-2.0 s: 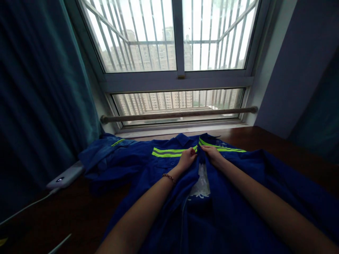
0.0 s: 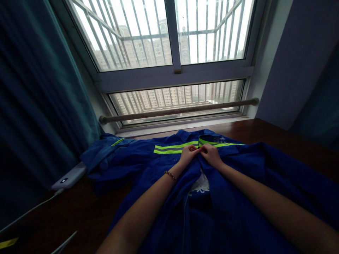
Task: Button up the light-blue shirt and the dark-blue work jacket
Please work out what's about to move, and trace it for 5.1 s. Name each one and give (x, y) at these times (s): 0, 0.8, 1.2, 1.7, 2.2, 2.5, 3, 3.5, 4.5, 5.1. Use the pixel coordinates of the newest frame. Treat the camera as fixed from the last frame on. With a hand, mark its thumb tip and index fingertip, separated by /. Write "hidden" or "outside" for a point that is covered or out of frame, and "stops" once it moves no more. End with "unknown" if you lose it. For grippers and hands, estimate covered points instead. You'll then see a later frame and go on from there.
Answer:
dark-blue work jacket with neon stripes: (200, 186) (199, 186) (199, 186) (198, 186) (197, 181) (200, 180) (200, 180) (206, 182) (204, 183) (207, 184)
left hand: (201, 150)/(198, 151) (196, 147)/(194, 146) (198, 149)/(195, 148) (197, 150)/(194, 151) (194, 145)/(194, 144) (194, 153)/(195, 154) (194, 166)/(192, 166) (211, 192)/(213, 182) (187, 162)/(181, 164) (207, 172)/(206, 171)
right hand: (200, 150)/(200, 151) (198, 150)/(199, 146) (200, 148)/(199, 147) (198, 153)/(200, 150) (197, 164)/(201, 159) (202, 158)/(203, 155) (207, 153)/(206, 152) (211, 150)/(211, 147) (209, 152)/(209, 150) (208, 154)/(209, 150)

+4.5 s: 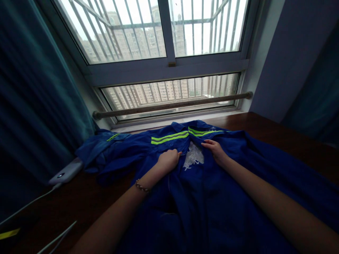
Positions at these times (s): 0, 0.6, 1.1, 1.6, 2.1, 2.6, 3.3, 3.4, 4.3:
left hand: (182, 154)/(176, 156) (200, 162)/(199, 161) (198, 156)/(200, 155) (197, 154)/(196, 153) (199, 150)/(196, 149) (196, 149)/(194, 148) (197, 149)/(195, 151) (197, 150)/(194, 152) (195, 149)/(190, 146)
right hand: (202, 144)/(203, 142) (201, 146)/(203, 142) (205, 142)/(204, 141) (205, 143)/(202, 138) (201, 148)/(199, 144) (201, 147)/(200, 144) (196, 151)/(196, 149) stops

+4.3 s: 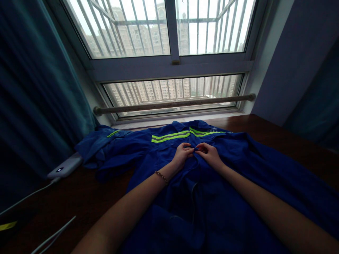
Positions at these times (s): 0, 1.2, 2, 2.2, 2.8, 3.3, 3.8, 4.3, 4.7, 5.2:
dark-blue work jacket with neon stripes: (198, 172) (196, 165) (192, 161) (192, 162) (194, 164) (193, 165) stops
left hand: (196, 149)/(191, 146) (189, 141)/(191, 133) (185, 168)/(185, 165) (176, 159)/(180, 152) (192, 159)/(194, 159) (191, 167)/(190, 163) (190, 162)/(190, 162) (191, 158)/(190, 156) (190, 155)/(188, 155) (186, 149)/(185, 153)
right hand: (196, 151)/(196, 149) (190, 165)/(195, 155) (199, 145)/(197, 145) (195, 152)/(196, 149) (195, 152)/(195, 148) (196, 150)/(193, 145) (194, 156)/(190, 151) (193, 154)/(191, 149) (191, 155)/(188, 152) (188, 155)/(189, 148)

